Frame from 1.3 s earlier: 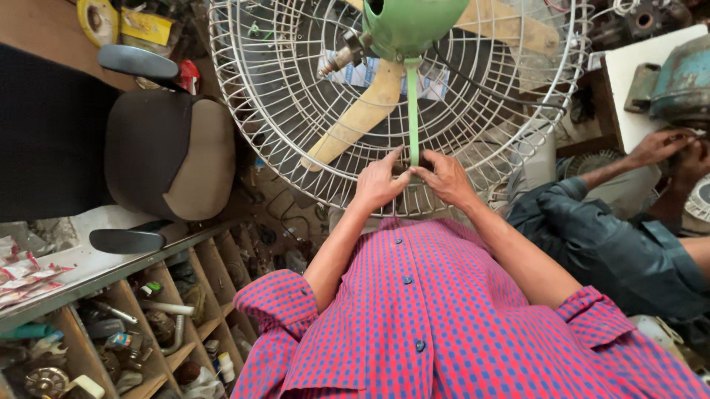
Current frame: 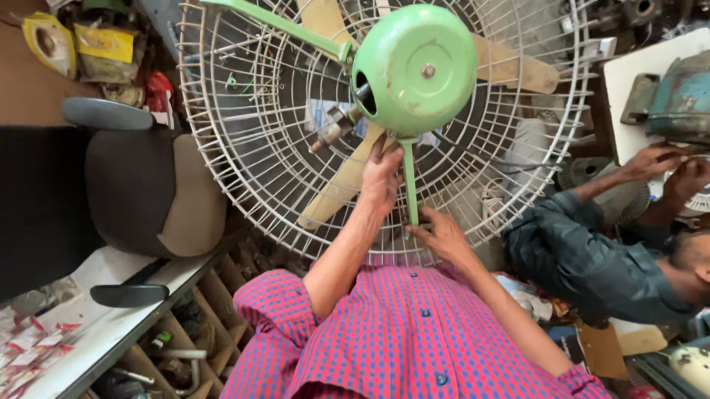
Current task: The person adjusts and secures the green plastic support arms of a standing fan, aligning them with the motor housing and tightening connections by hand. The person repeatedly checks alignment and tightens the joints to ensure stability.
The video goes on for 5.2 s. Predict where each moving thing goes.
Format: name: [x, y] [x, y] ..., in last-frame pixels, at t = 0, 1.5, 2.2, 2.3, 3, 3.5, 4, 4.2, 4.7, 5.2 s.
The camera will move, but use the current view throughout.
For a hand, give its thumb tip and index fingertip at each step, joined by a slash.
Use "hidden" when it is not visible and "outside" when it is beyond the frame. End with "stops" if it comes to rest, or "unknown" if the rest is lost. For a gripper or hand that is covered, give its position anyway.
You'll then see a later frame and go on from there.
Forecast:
green fan support arm: [409, 182] [408, 177] [426, 191] stops
small metal socket wrench: hidden hidden hidden hidden hidden [238, 167] [236, 161] [236, 163] [243, 161] [254, 146]
left hand: [399, 153]/[386, 130] [377, 167]/[375, 146] [205, 174]/[203, 160] [192, 162]/[191, 149] [183, 84]/[187, 72] [199, 77]/[203, 62] [201, 79]/[202, 63] [201, 73]/[200, 60] [212, 71]/[211, 60] [160, 62]/[159, 52]
right hand: [408, 229]/[417, 220] [396, 210]/[408, 183] [423, 205]/[444, 186] [419, 209]/[441, 192] [233, 193]/[237, 165] [213, 173]/[238, 156] [214, 168]/[233, 156] [214, 170]/[235, 158] [222, 165]/[241, 161] [240, 151]/[250, 141]

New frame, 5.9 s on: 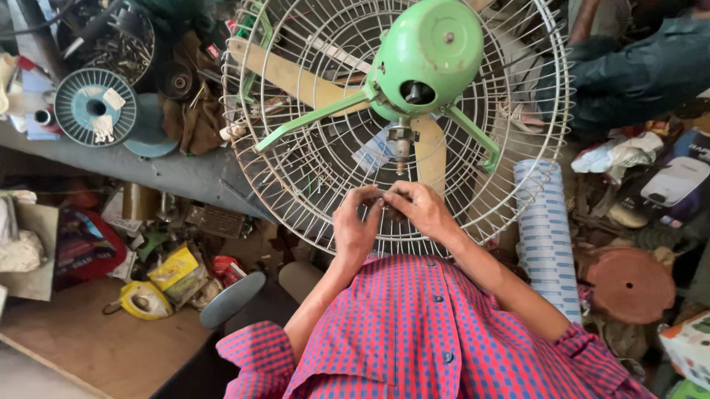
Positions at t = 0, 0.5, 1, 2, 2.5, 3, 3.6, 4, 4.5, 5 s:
small metal socket wrench: [395, 199] [453, 198] [456, 210] [460, 206] [474, 185] [493, 182] hidden hidden hidden hidden
small metal bolt: [380, 196] [436, 201] [448, 201] [438, 209] [452, 192] [471, 191] [474, 164] hidden hidden hidden
left hand: [381, 201]/[374, 186] [436, 203]/[445, 167] [443, 200]/[443, 161] [435, 195]/[439, 178] [445, 182]/[444, 166] [463, 171]/[462, 162] [457, 168]/[463, 165] [466, 136]/[449, 134] [470, 121]/[466, 118] [473, 122]/[470, 123]
right hand: [387, 195]/[388, 205] [440, 203]/[438, 198] [449, 194]/[446, 210] [442, 215]/[445, 206] [459, 198]/[461, 190] [482, 193]/[484, 186] [483, 163]/[482, 158] [469, 102]/[459, 100] [447, 98]/[438, 100] [443, 102]/[433, 101]

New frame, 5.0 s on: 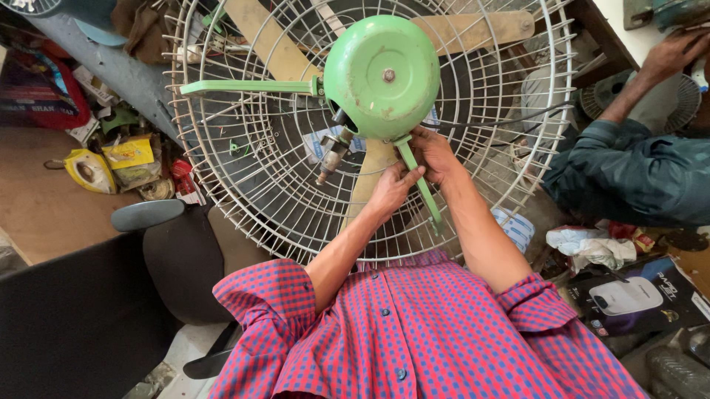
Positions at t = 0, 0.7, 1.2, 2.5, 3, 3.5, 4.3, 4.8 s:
green fan support arm: [422, 185] [423, 185] [422, 185] [425, 183] [422, 181] [419, 179] [414, 183] [408, 158]
left hand: [422, 169]/[423, 167] [423, 171]/[423, 169] [422, 171]/[423, 171] [426, 170]/[424, 166] [424, 169]/[424, 163] [393, 151]/[407, 158] [362, 143]/[388, 133] [359, 142]/[388, 133]
right hand: [409, 134]/[401, 128] [412, 140]/[405, 131] [407, 141]/[402, 129] [407, 135]/[400, 130] [414, 134]/[404, 127] [417, 146]/[409, 131] [414, 155]/[416, 133] [395, 170]/[398, 157]

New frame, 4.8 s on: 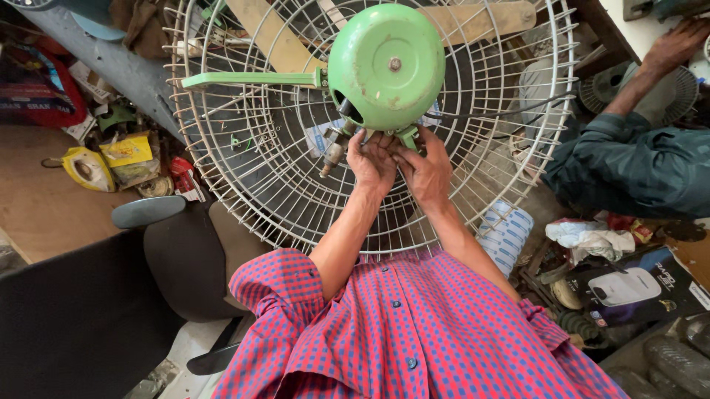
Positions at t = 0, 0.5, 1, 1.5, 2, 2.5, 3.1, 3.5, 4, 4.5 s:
green fan support arm: [412, 145] [410, 143] [409, 141] [414, 174] [395, 146] stops
small metal socket wrench: hidden hidden hidden [424, 129] [416, 122] [409, 115] [411, 118] stops
left hand: [360, 132]/[388, 123] [359, 131]/[388, 125] [359, 131]/[388, 126] [363, 127]/[390, 122] [363, 123]/[383, 115] [355, 115]/[379, 107] [357, 117]/[379, 111] stops
right hand: [397, 159]/[400, 146] [401, 160]/[398, 149] [397, 160]/[404, 145] [410, 129]/[415, 123] [399, 116]/[405, 113] [394, 115]/[403, 110] [397, 118]/[407, 114] [395, 117]/[406, 115] [394, 116]/[406, 114] [401, 119]/[409, 117]

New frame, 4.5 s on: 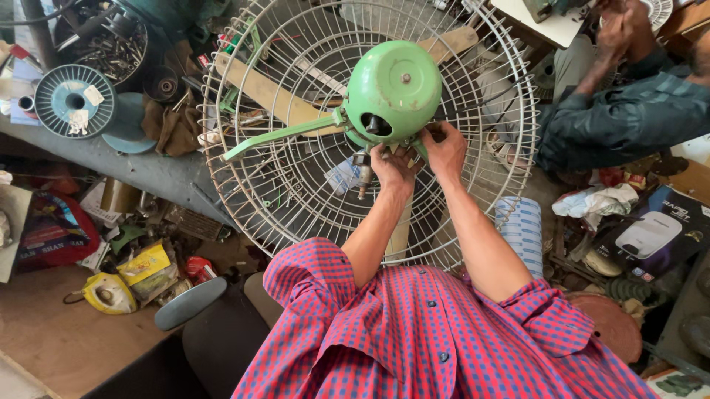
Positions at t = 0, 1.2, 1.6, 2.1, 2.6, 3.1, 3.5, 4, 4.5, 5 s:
green fan support arm: [424, 153] [425, 154] [425, 155] [427, 156] [428, 159] [450, 158] stops
small metal socket wrench: [434, 132] [431, 132] [432, 131] [429, 134] [434, 136] [459, 150] [468, 220] [420, 235] [355, 259] [329, 247]
left hand: [382, 145]/[403, 134] [381, 144]/[401, 134] [381, 145]/[402, 134] [381, 146]/[401, 135] [381, 146]/[402, 134] [405, 153]/[417, 148] [376, 244]/[379, 233] [256, 252]/[249, 243] [284, 234]/[254, 222] [290, 227]/[272, 207]
right hand: [424, 130]/[429, 128] [429, 137]/[432, 125] [429, 139]/[432, 125] [430, 138]/[431, 127] [430, 139]/[433, 128] [452, 153]/[453, 141] [460, 219]/[457, 210] [414, 242]/[411, 231] [352, 275]/[344, 256] [320, 257]/[330, 251]

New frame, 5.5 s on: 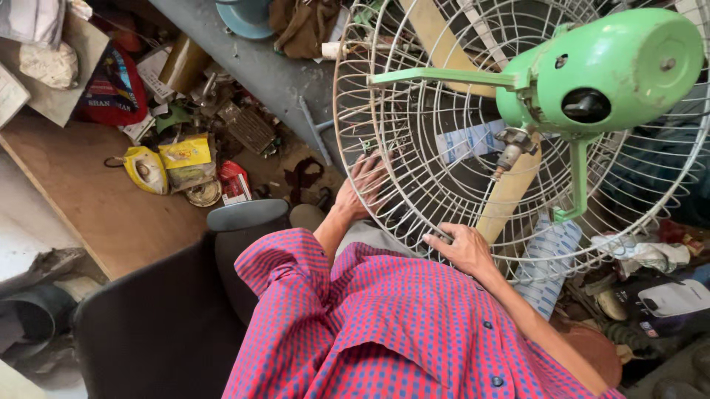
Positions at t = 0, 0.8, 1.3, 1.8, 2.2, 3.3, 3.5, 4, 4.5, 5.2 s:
left hand: [389, 198]/[392, 164] [411, 179]/[413, 148] [399, 159]/[397, 133] [411, 176]/[408, 140] [386, 159]/[388, 128] [370, 147]/[344, 116] [362, 145]/[347, 118] [359, 125]/[333, 95] [350, 125]/[327, 88] [344, 110]/[328, 80]

